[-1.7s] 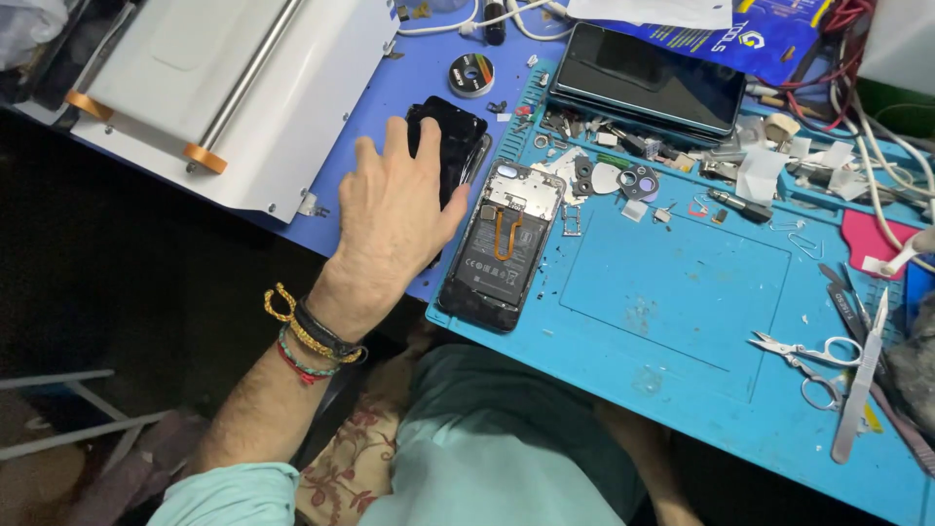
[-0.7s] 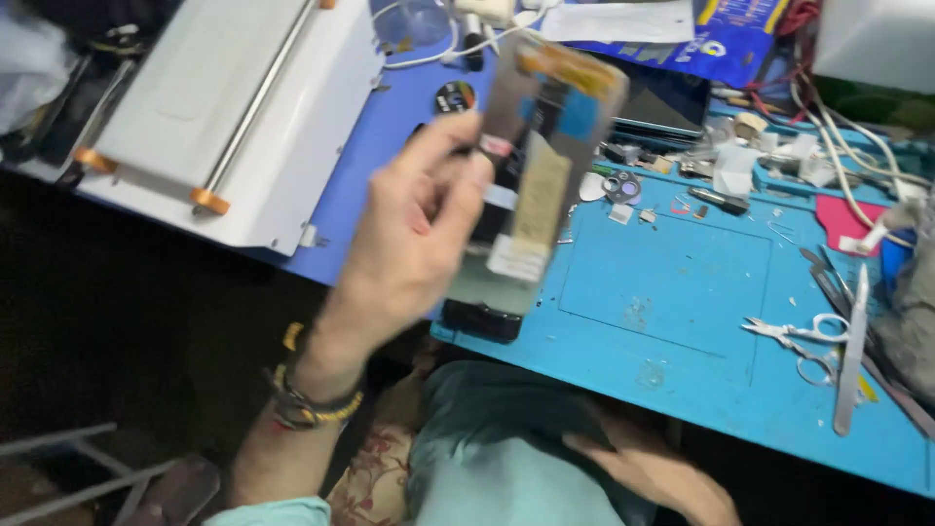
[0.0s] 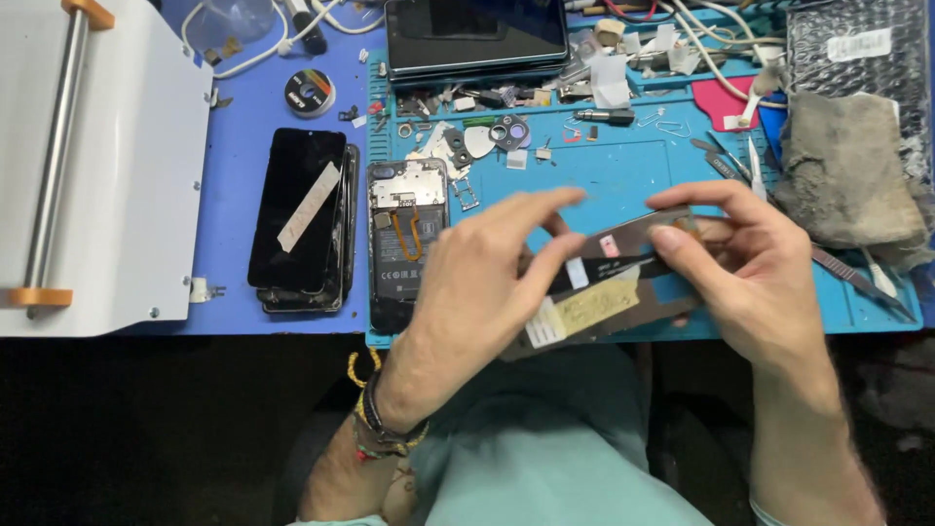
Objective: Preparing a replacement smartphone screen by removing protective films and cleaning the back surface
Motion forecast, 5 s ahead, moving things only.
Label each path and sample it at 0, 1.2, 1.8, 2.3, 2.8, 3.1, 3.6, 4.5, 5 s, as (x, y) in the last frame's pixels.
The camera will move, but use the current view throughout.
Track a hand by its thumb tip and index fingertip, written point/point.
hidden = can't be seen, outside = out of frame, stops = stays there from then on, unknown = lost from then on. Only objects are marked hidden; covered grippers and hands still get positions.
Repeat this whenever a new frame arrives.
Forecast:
replacement phone screen with flex cable: (602, 286) (602, 231) (590, 229) stops
yellowish masking tape strip with handwriting: (592, 305) (583, 253) (598, 255) (602, 259) (599, 256) stops
left hand: (577, 232)/(583, 190) (581, 243)/(585, 203) (601, 268)/(596, 259) (596, 279)/(599, 272) (597, 275)/(603, 266) (597, 276)/(606, 266) (597, 276)/(601, 267) (587, 276)/(601, 268) (583, 270)/(591, 253)
right hand: (660, 226)/(661, 200) (624, 303)/(658, 242) (661, 225)/(653, 206) (661, 219)/(645, 202) (640, 238)/(640, 197) (642, 239)/(642, 198) (649, 229)/(641, 197) (665, 222)/(642, 198) (749, 225)/(751, 165)

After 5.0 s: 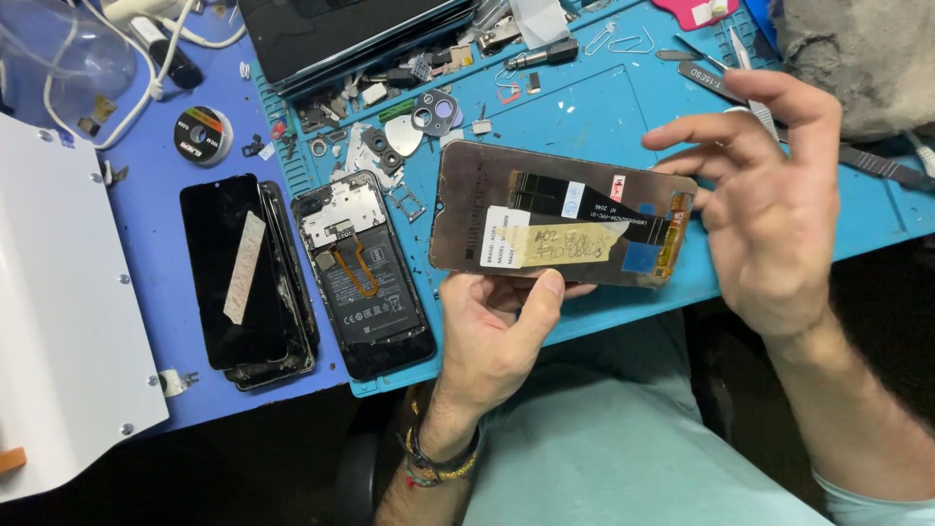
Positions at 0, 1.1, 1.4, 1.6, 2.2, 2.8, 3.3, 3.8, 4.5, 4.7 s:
replacement phone screen with flex cable: (561, 215) (555, 213) (556, 213) (555, 214) (554, 214) (545, 210) (546, 212) (542, 218) (470, 229) (492, 225)
yellowish masking tape strip with handwriting: (570, 244) (567, 242) (567, 242) (566, 243) (566, 242) (556, 238) (552, 237) (554, 242) (481, 264) (491, 245)
left hand: (559, 273)/(567, 244) (559, 275)/(571, 250) (557, 276)/(572, 260) (555, 277)/(569, 260) (556, 276)/(568, 261) (552, 270)/(559, 235) (552, 270)/(560, 240) (547, 270)/(559, 244) (415, 284)/(547, 201) (421, 246)/(561, 188)
right hand: (750, 189)/(740, 90) (588, 259)/(613, 197) (576, 289)/(610, 196) (571, 292)/(607, 196) (571, 288)/(607, 190) (614, 238)/(625, 199) (608, 229)/(610, 221) (570, 295)/(605, 185) (564, 315)/(555, 274) (539, 295)/(529, 285)

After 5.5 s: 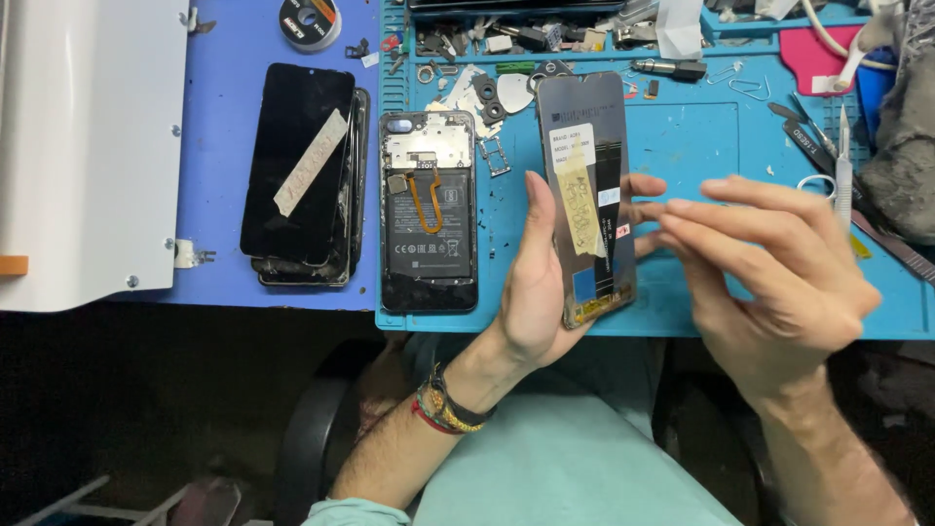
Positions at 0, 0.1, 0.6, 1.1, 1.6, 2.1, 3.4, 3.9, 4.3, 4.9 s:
replacement phone screen with flex cable: (587, 194) (588, 198) (599, 194) (596, 192) (596, 195) (596, 198) (606, 190) (606, 194) (617, 197) (626, 210)
yellowish masking tape strip with handwriting: (581, 207) (581, 210) (583, 207) (581, 208) (580, 209) (581, 210) (588, 200) (587, 205) (597, 204) (634, 163)
left hand: (532, 176)/(647, 175) (532, 174)/(653, 184) (545, 165)/(672, 201) (541, 166)/(668, 195) (542, 166)/(671, 198) (538, 165)/(667, 193) (557, 168)/(656, 180) (549, 169)/(651, 171) (571, 174)/(668, 180) (581, 180)/(686, 204)
right hand: (652, 234)/(658, 224) (648, 250)/(639, 242) (620, 267)/(600, 251) (613, 258)/(604, 246) (629, 257)/(606, 246) (643, 253)/(620, 237) (616, 258)/(609, 223) (608, 254)/(603, 237) (625, 254)/(603, 229) (680, 101)/(689, 109)

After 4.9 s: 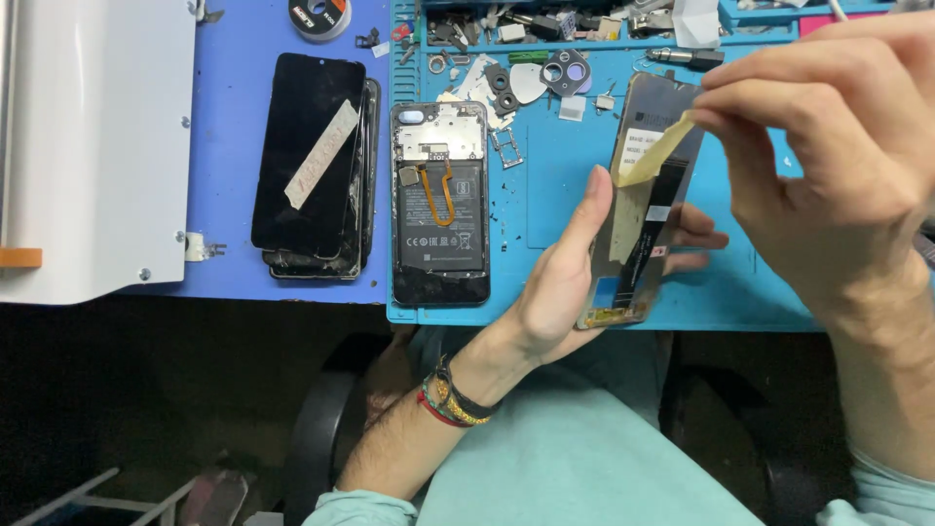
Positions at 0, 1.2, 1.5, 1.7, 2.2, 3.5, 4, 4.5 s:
replacement phone screen with flex cable: (640, 202) (637, 199) (628, 213) (621, 233) stops
yellowish masking tape strip with handwriting: (656, 152) (862, 161) (906, 163) (868, 206) (775, 363) hidden hidden hidden
left hand: (599, 170)/(705, 195) (602, 171)/(714, 219) (623, 203)/(644, 149) (669, 260)/(616, 157) (731, 397)/(757, 368) (655, 437)/(667, 424) (626, 389)/(637, 385) (624, 389)/(625, 362)
right hand: (705, 88)/(714, 96) (917, 30)/outside outside (913, 211)/(934, 223) (781, 354)/(802, 375) (724, 400)/(728, 395) unknown

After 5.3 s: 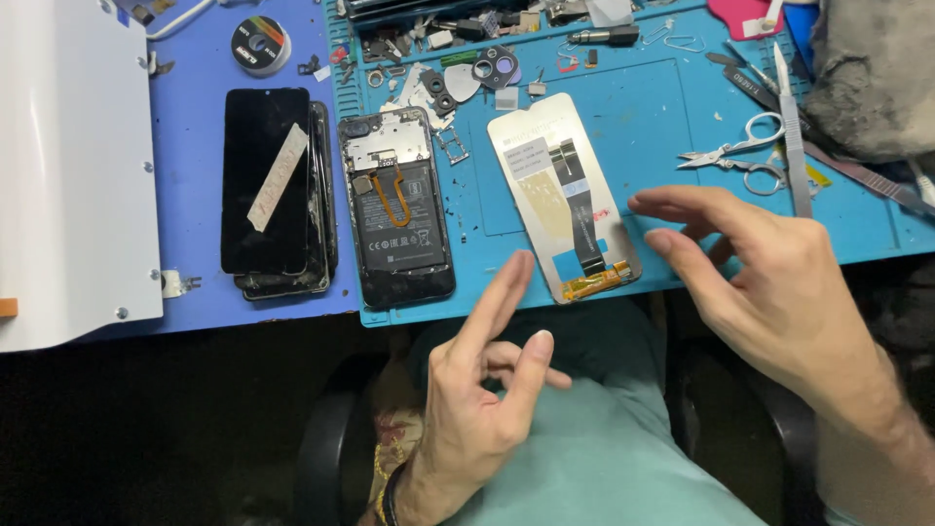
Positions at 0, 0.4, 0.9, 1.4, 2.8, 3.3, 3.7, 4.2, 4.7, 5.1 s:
replacement phone screen with flex cable: (562, 199) (562, 199) (595, 188) (596, 130) (547, 196) (579, 180) (588, 191) (469, 213) (509, 214) (519, 198)
dirty gray cloth: (872, 76) (872, 76) (872, 76) (872, 76) (872, 76) (872, 76) (872, 76) (872, 76) (872, 76) outside
left hand: (547, 343)/(527, 262) (555, 381)/(530, 259) (528, 358)/(539, 266) (518, 138)/(658, 109) (490, 227)/(571, 191) (498, 189)/(591, 173) (508, 182)/(648, 177) (389, 238)/(532, 171) (424, 209)/(560, 163) (462, 176)/(586, 148)
right hand: (656, 239)/(642, 205) (654, 249)/(646, 180) (658, 249)/(656, 184) (638, 222)/(653, 160) (640, 318)/(673, 249) (588, 310)/(612, 268) (603, 311)/(639, 297) (780, 149)/(783, 130) (843, 101)/(894, 40) (926, 51)/outside

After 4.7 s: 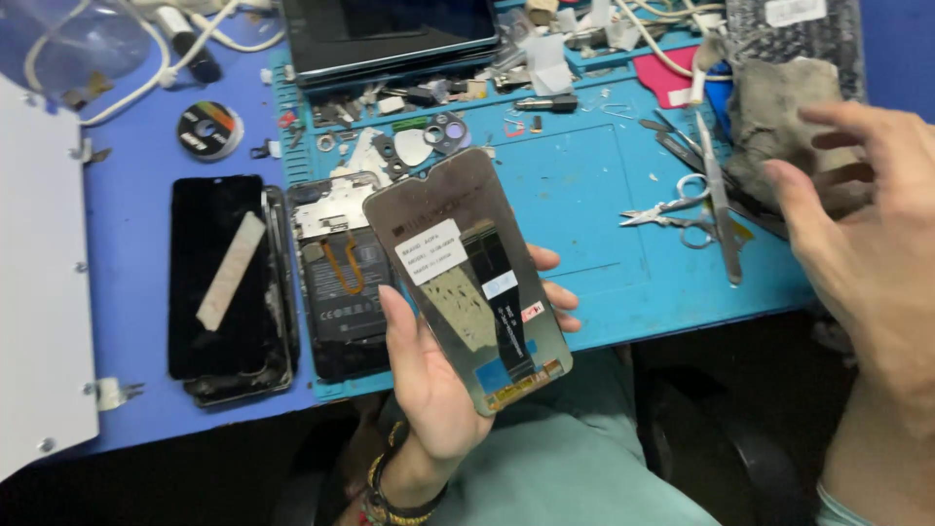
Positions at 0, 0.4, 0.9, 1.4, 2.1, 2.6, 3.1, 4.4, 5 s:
replacement phone screen with flex cable: (470, 281) (495, 257) (507, 267) (509, 273) (526, 281) (527, 261) (538, 247) (563, 295) (565, 295)
dirty gray cloth: (789, 124) (853, 100) (799, 92) stops
steel scalpel: (717, 202) (717, 202) (724, 171) (750, 166) (711, 160) stops
razor blade with yellow tape: (739, 232) (739, 232) (739, 232) (739, 232) (721, 220) (723, 216) (697, 215) (595, 215) (616, 231)
left hand: (383, 291)/(517, 240) (421, 254)/(542, 221) (436, 262)/(563, 242) (439, 264)/(563, 242) (472, 262)/(572, 235) (472, 248)/(568, 205) (459, 229)/(581, 195) (533, 240)/(598, 225) (538, 242)/(583, 219)
right hand: (768, 168)/(805, 120) (831, 124)/(890, 72) (723, 237)/(757, 243) (781, 197)/(806, 179) (733, 234)/(736, 216) (732, 239)/(744, 223) (694, 223)/(713, 223) (593, 235)/(618, 224) (615, 241)/(630, 225)

